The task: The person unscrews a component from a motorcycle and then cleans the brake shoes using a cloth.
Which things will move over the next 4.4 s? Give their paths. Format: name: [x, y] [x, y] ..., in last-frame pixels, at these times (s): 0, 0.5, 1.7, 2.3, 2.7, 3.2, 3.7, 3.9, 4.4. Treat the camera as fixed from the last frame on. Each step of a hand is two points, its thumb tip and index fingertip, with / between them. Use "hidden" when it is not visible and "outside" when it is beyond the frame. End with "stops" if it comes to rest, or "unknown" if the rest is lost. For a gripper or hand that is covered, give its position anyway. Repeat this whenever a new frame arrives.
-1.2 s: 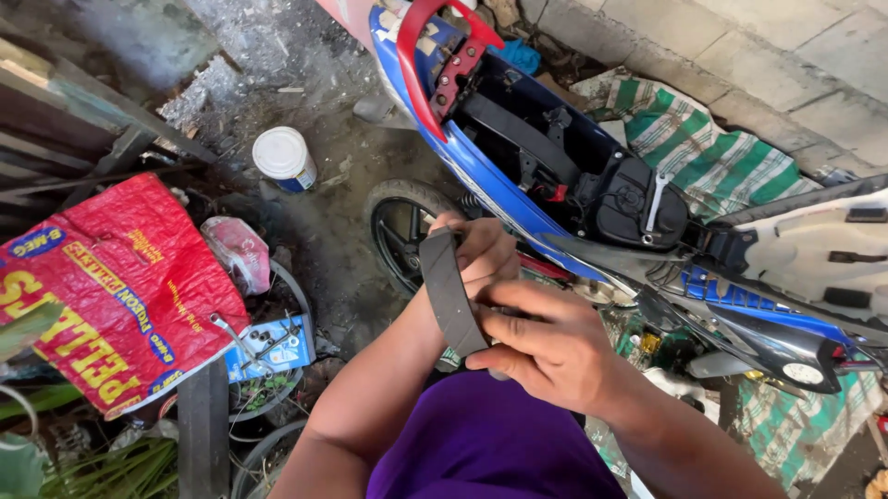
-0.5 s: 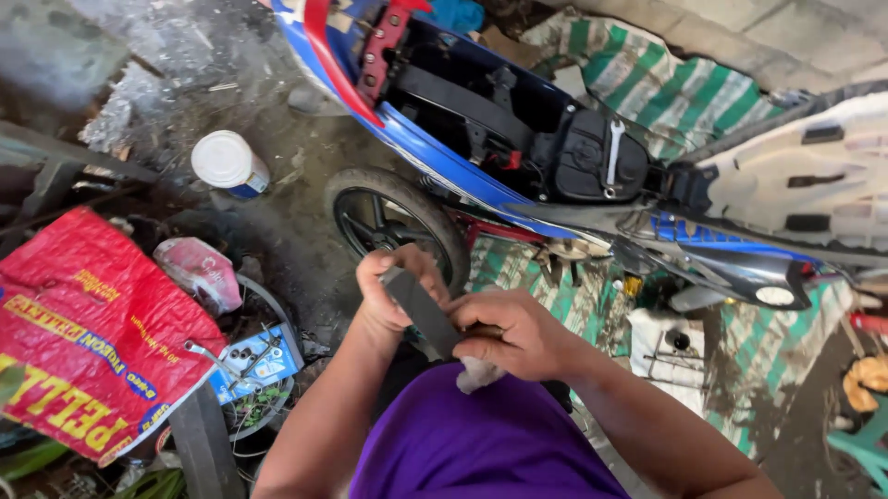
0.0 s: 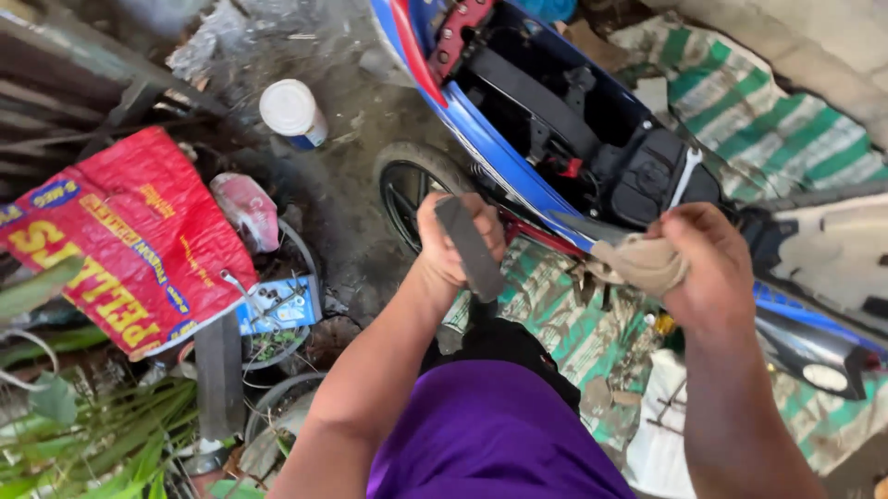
dark curved brake shoes: [469, 247] [483, 246] [384, 245] [374, 265] [405, 284] [482, 252] [478, 232] [450, 194] [339, 100]
beige cleaning cloth: [641, 263] [515, 266] [400, 308] [378, 337] [365, 327] [654, 292] [691, 183] [667, 171] [667, 171]
left hand: [453, 209]/[443, 228] [448, 209]/[460, 226] [405, 277]/[352, 176] [350, 261]/[366, 194] [364, 284]/[389, 222] [464, 262]/[456, 245] [464, 242]/[457, 229] [432, 204]/[429, 188] [331, 85]/[336, 80]
right hand: [679, 229]/[667, 226] [532, 248]/[516, 232] [394, 303]/[415, 275] [379, 321]/[397, 295] [423, 339]/[439, 311] [687, 270]/[695, 245] [723, 177]/[741, 172] [568, 205]/[569, 202] [389, 183]/[379, 188]

